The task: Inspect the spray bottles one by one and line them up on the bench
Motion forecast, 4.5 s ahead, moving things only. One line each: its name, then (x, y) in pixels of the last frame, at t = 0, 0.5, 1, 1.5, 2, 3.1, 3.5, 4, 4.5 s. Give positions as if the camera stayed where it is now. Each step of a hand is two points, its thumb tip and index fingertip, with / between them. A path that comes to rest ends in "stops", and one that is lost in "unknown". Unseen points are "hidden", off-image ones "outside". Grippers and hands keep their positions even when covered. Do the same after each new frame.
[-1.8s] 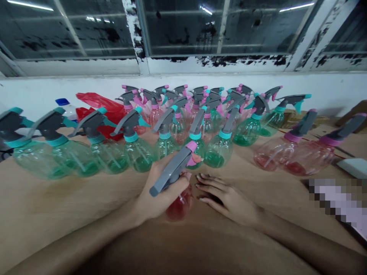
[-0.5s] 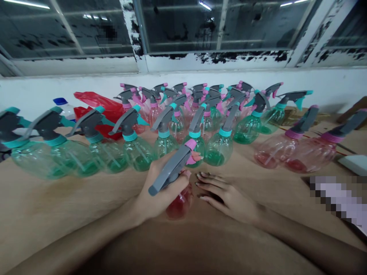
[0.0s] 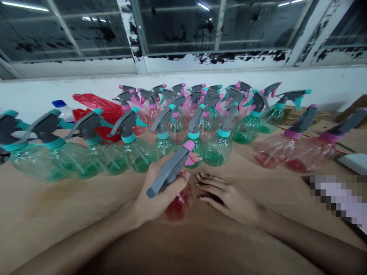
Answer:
left hand: (187, 173)/(190, 174) (187, 173)/(189, 174) (191, 173)/(195, 169) (186, 170)/(188, 170) (186, 172)/(190, 168) (185, 171)/(190, 169) (186, 172)/(193, 162) (186, 174)/(191, 170) (187, 171)/(187, 173)

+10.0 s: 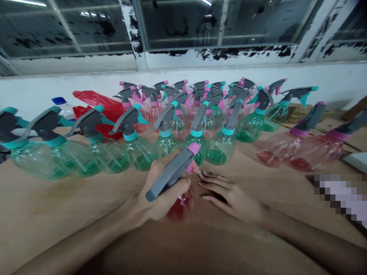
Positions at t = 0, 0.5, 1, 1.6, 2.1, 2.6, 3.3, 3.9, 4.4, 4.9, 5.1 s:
pink spray bottle with grey trigger head: (178, 186) (178, 185) (198, 182) (278, 156) (256, 142) (255, 137) stops
pink spray bottle with grey trigger head: (288, 141) (288, 141) (288, 141) (288, 141) (288, 141) (288, 141) (287, 136) (289, 182) (218, 189) (190, 189) (192, 192)
left hand: (188, 177)/(193, 174) (189, 170)/(188, 173) (205, 168)/(215, 158) (282, 140)/(291, 132) (263, 178)/(259, 147) (242, 210)/(247, 183) (300, 185)/(304, 173) (343, 189)/(319, 146) (234, 179)/(238, 156) unknown
right hand: (207, 199)/(198, 186) (207, 199)/(198, 186) (212, 217)/(204, 177) (259, 178)/(265, 158) (254, 153)/(260, 139) (254, 147)/(264, 129) (285, 134)/(292, 129) (278, 200)/(280, 177) (201, 223)/(211, 183) (173, 232)/(184, 185) (181, 241)/(188, 181)

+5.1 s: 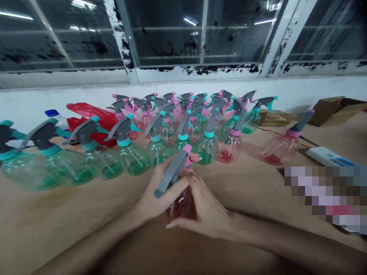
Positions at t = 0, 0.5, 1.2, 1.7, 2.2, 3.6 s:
left hand: (189, 177)/(201, 155) (183, 181)/(200, 166) (185, 171)/(189, 167) (186, 173)/(190, 172) (187, 173)/(194, 161) (182, 172)/(189, 170)
right hand: (171, 229)/(176, 178) (203, 196)/(200, 178) (207, 193)/(201, 178) stops

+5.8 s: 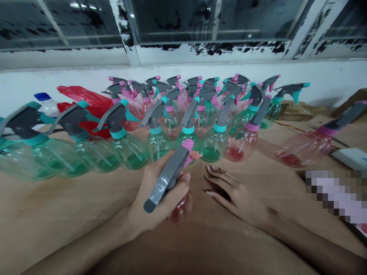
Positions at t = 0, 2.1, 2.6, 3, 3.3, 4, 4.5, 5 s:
left hand: (188, 178)/(193, 175) (187, 175)/(193, 166) (187, 176)/(188, 176) (188, 175)/(196, 158) (187, 176)/(195, 163) (185, 176)/(191, 173) (186, 174)/(187, 175) (187, 175)/(185, 179)

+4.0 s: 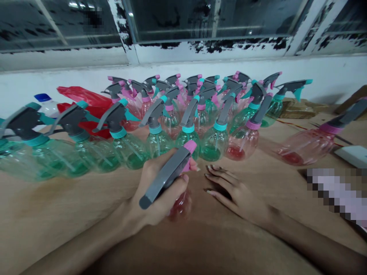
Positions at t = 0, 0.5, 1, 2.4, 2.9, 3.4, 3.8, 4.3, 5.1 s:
pink spray bottle with grey trigger head: (175, 188) (175, 187) (175, 187) (174, 187) (174, 187) (174, 186) (176, 186) (247, 175) (282, 141)
left hand: (185, 176)/(192, 173) (187, 174)/(187, 175) (187, 175)/(185, 178) (186, 175)/(187, 179) (187, 174)/(190, 173) (184, 175)/(193, 174) (188, 169)/(194, 162) (276, 167)/(268, 149) (277, 176)/(276, 154)
right hand: (213, 193)/(205, 177) (212, 193)/(205, 177) (212, 193)/(205, 177) (212, 193)/(205, 176) (212, 193)/(206, 176) (212, 194)/(205, 177) (211, 196)/(204, 175) (237, 212)/(242, 173) (274, 149)/(285, 132)

